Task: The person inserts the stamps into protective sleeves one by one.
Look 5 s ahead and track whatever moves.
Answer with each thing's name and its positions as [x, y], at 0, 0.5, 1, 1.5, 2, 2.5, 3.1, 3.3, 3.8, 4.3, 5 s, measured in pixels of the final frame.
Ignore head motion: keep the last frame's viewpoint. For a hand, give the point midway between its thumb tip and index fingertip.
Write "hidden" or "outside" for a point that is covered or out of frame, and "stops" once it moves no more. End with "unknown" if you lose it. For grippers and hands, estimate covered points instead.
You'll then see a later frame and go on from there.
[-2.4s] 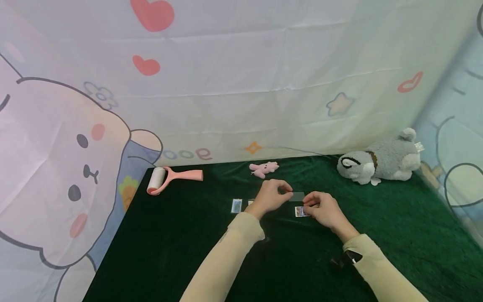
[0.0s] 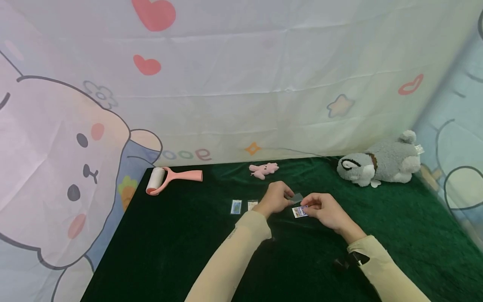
blue and white picture stamp: [300, 212] [299, 210] [297, 206] [295, 201] [292, 200] [291, 198] [290, 197] [290, 197] [289, 195] stops
clear plastic sleeve: [295, 198] [292, 197] [283, 195] [280, 196] stops
left hand: [290, 195] [288, 193] [282, 191] [279, 193] [274, 191] [272, 192] stops
right hand: [297, 203] [297, 202] [295, 200] [293, 195] [291, 194] [290, 192] stops

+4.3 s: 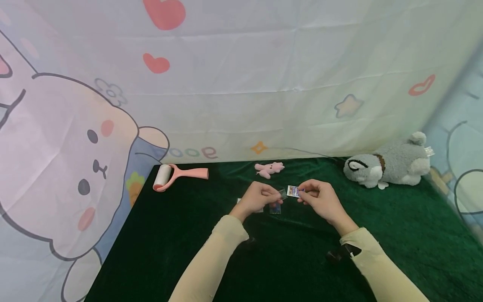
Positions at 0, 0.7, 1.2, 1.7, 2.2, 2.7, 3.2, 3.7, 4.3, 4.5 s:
blue and white picture stamp: [294, 191] [293, 193] [292, 194] [292, 195] [292, 197] [290, 196] stops

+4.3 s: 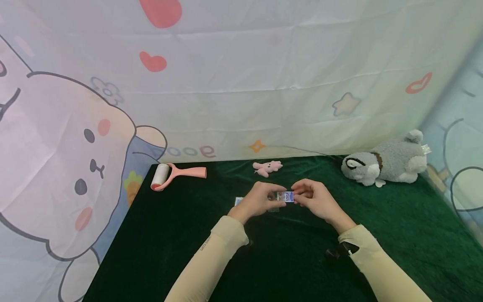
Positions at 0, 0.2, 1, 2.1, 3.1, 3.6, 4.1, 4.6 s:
clear plastic sleeve: [281, 196] [282, 197] [284, 199] [288, 199] [292, 200] [291, 202] stops
right hand: [288, 190] [288, 190] [287, 191] [294, 191] [306, 192] [305, 193] [306, 193] [314, 194]

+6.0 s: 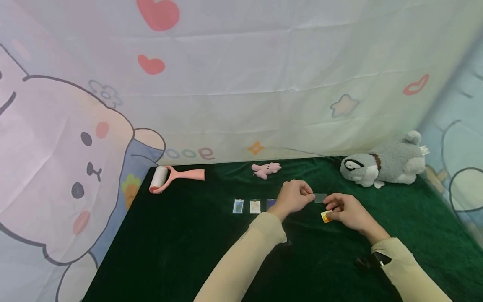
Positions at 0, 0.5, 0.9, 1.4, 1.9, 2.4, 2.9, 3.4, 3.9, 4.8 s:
yellow and red stamp: [328, 216] [331, 214] [332, 213] [331, 211] [330, 207] [326, 201] [318, 196] [307, 192] [295, 191] [293, 192]
clear plastic sleeve: [320, 198] [321, 198] [321, 198] [321, 197] [318, 193] [310, 187] [297, 191] [286, 193] [281, 196] [281, 197]
left hand: [307, 193] [313, 193] [312, 192] [313, 193] [313, 192] [304, 186] [292, 189] [283, 191] [278, 194] [278, 195]
right hand: [318, 205] [322, 203] [324, 204] [324, 205] [324, 201] [322, 196] [314, 194] [305, 190] [292, 187] [291, 189]

